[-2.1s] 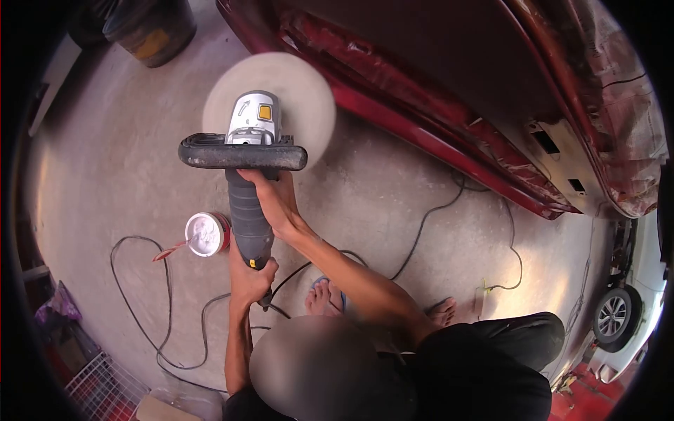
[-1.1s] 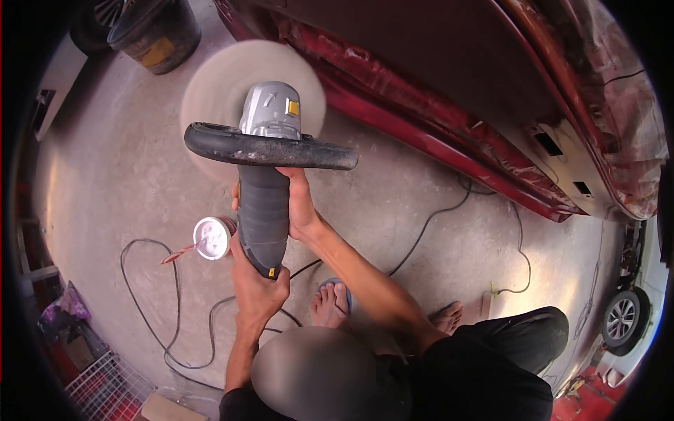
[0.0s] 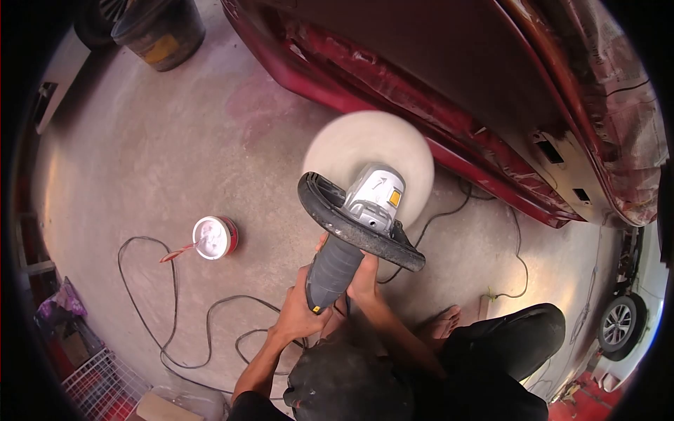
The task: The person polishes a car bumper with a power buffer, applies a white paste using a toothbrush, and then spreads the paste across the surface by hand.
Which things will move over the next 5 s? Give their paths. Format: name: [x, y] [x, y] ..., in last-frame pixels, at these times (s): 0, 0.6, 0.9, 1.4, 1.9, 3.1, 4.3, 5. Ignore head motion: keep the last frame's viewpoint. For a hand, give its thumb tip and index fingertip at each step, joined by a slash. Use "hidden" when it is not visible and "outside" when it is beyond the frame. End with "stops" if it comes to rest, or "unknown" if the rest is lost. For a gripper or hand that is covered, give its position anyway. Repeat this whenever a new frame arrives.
grey power buffer with wool pad: [358, 224] [258, 170] [362, 230] [272, 186] [425, 244] [442, 243] [472, 256] [502, 257]
left hand: [330, 302]/[317, 267] [272, 266]/[259, 239] [325, 295]/[320, 260] [279, 271]/[266, 242] [369, 295]/[369, 258] [397, 299]/[405, 267] [418, 312]/[426, 279] [447, 307]/[457, 273]
right hand: [365, 236]/[331, 230] [251, 180]/[254, 170] [366, 240]/[335, 229] [268, 198]/[269, 186] [444, 260]/[404, 237] [443, 251]/[429, 237] [483, 265]/[466, 249] [510, 267]/[495, 252]

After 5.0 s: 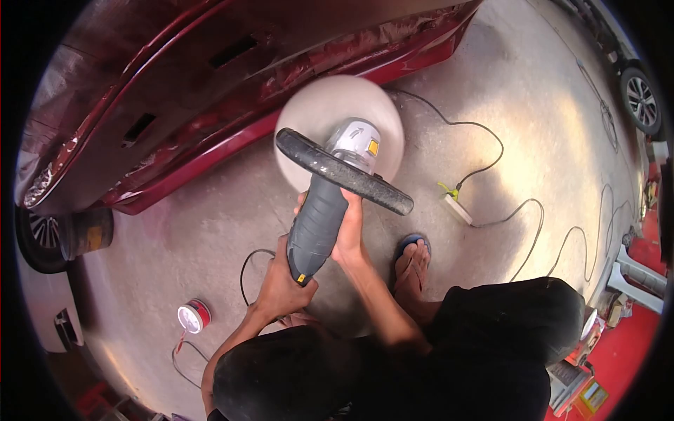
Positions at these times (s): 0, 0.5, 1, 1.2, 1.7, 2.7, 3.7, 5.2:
grey power buffer with wool pad: [337, 176] [403, 130] [304, 195] [342, 165] [357, 144] [316, 178] [284, 210] [222, 259]
left hand: [310, 275]/[296, 235] [353, 236]/[343, 196] [289, 295]/[276, 256] [306, 278]/[297, 238] [316, 264]/[308, 226] [292, 289]/[284, 249] [282, 301]/[266, 265] [237, 310]/[217, 290]
right hand: [343, 182]/[315, 182] [421, 135]/[384, 136] [308, 199]/[291, 198] [354, 170]/[322, 176] [370, 146]/[338, 154] [321, 182]/[306, 185] [282, 217]/[266, 217] [219, 265]/[219, 262]

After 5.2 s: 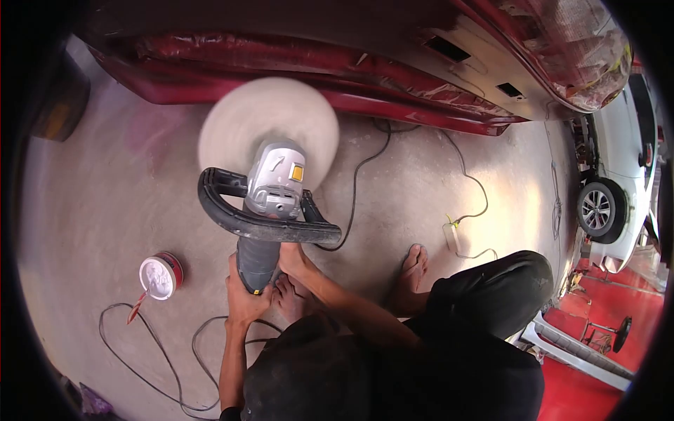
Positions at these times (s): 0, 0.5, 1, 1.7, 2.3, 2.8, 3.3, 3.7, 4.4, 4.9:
grey power buffer with wool pad: [268, 214] [342, 201] [299, 205] [435, 183] [491, 172] [359, 204] [403, 187] [272, 196] [349, 193] [235, 203]
left hand: [266, 281]/[246, 251] [312, 273]/[296, 236] [300, 281]/[282, 253] [399, 254]/[398, 223] [453, 225]/[449, 196] [355, 285]/[338, 245] [357, 267]/[351, 228] [267, 283]/[248, 250] [292, 265]/[283, 227] [240, 281]/[222, 250]
right hand: [264, 220]/[254, 216] [367, 213]/[317, 199] [289, 218]/[280, 211] [445, 190]/[427, 179] [498, 181]/[480, 170] [373, 208]/[359, 198] [418, 192]/[387, 181] [273, 202]/[254, 198] [363, 203]/[323, 187] [237, 213]/[232, 204]

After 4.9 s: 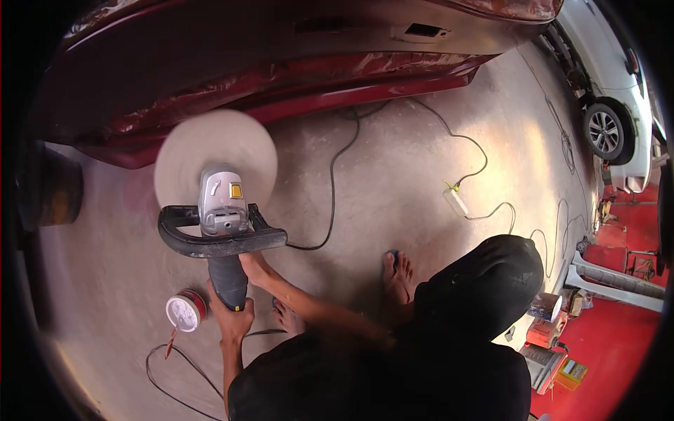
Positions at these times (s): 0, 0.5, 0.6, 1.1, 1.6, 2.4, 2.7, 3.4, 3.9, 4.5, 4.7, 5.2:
grey power buffer with wool pad: [224, 230] [344, 181] [357, 175] [286, 202] [176, 245] [145, 246] [181, 245] [214, 243] [244, 226] [262, 212] [314, 187] [415, 140]
left hand: [245, 298]/[222, 274] [319, 257]/[303, 222] [324, 253]/[310, 216] [267, 278]/[248, 245] [208, 313]/[184, 290] [191, 313]/[169, 294] [210, 309]/[186, 289] [226, 301]/[203, 281] [247, 290]/[224, 264] [272, 293]/[252, 267] [304, 279]/[290, 249] [381, 235]/[371, 202]
right hand: [230, 239]/[225, 232] [358, 180]/[324, 177] [369, 179]/[334, 174] [292, 203]/[258, 204] [178, 256]/[177, 247] [142, 258]/[146, 245] [177, 250]/[173, 252] [218, 244]/[204, 248] [250, 228]/[221, 232] [253, 226]/[252, 212] [309, 196]/[304, 186] [428, 141]/[397, 144]

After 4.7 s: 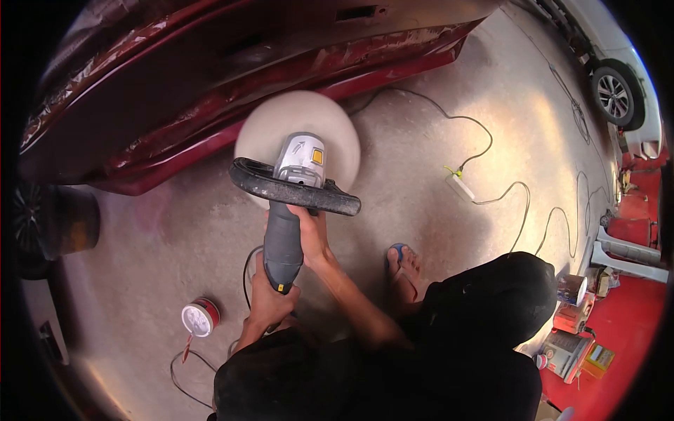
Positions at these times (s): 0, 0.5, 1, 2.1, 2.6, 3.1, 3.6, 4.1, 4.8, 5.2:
grey power buffer with wool pad: [293, 193] [386, 130] [386, 123] [296, 189] [214, 280] [326, 274] [603, 344] [603, 264] stops
left hand: [292, 282]/[276, 254] [360, 235]/[348, 201] [358, 233]/[348, 198] [287, 281]/[272, 249] [238, 338]/[211, 317] [168, 326]/[148, 316] [195, 331]/[186, 326] [193, 334]/[187, 335] [198, 344]/[196, 346] [197, 344]/[196, 344]
right hand: [287, 202]/[285, 192] [398, 129]/[369, 137] [389, 123]/[368, 131] [289, 195]/[286, 186] [213, 294]/[214, 277] [336, 296]/[308, 244] unknown

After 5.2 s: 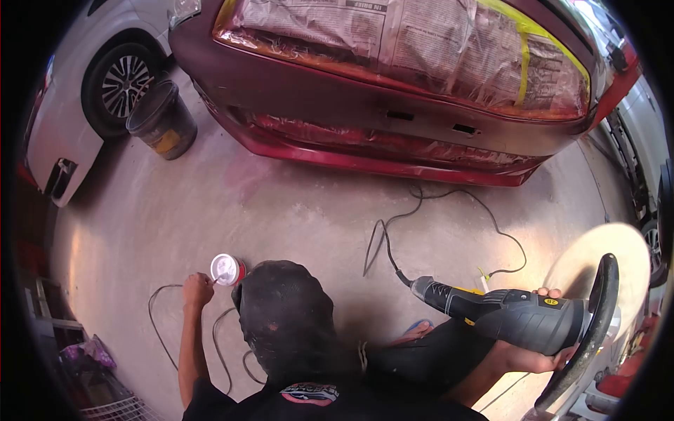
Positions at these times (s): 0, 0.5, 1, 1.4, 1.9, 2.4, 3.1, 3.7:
grey power buffer with wool pad: [563, 326] [536, 328] [535, 318] [540, 312] [542, 307] [539, 319] [540, 306] [549, 328]
red toothbrush: [216, 280] [213, 282] [206, 280] [207, 286] [223, 208] [232, 81] [247, 83] [325, 98]
left hand: [211, 283]/[209, 282] [206, 288]/[206, 286] [200, 286]/[199, 284] [199, 290]/[204, 292] [214, 227]/[218, 226] [231, 99]/[235, 94] [246, 103]/[248, 97] [319, 118]/[316, 112]
right hand: [574, 350]/[578, 295] [565, 348]/[563, 293] [562, 327]/[554, 284] [569, 325]/[557, 283] [570, 324]/[562, 274] [568, 335]/[557, 284] [567, 323]/[556, 272] [573, 353]/[571, 295]

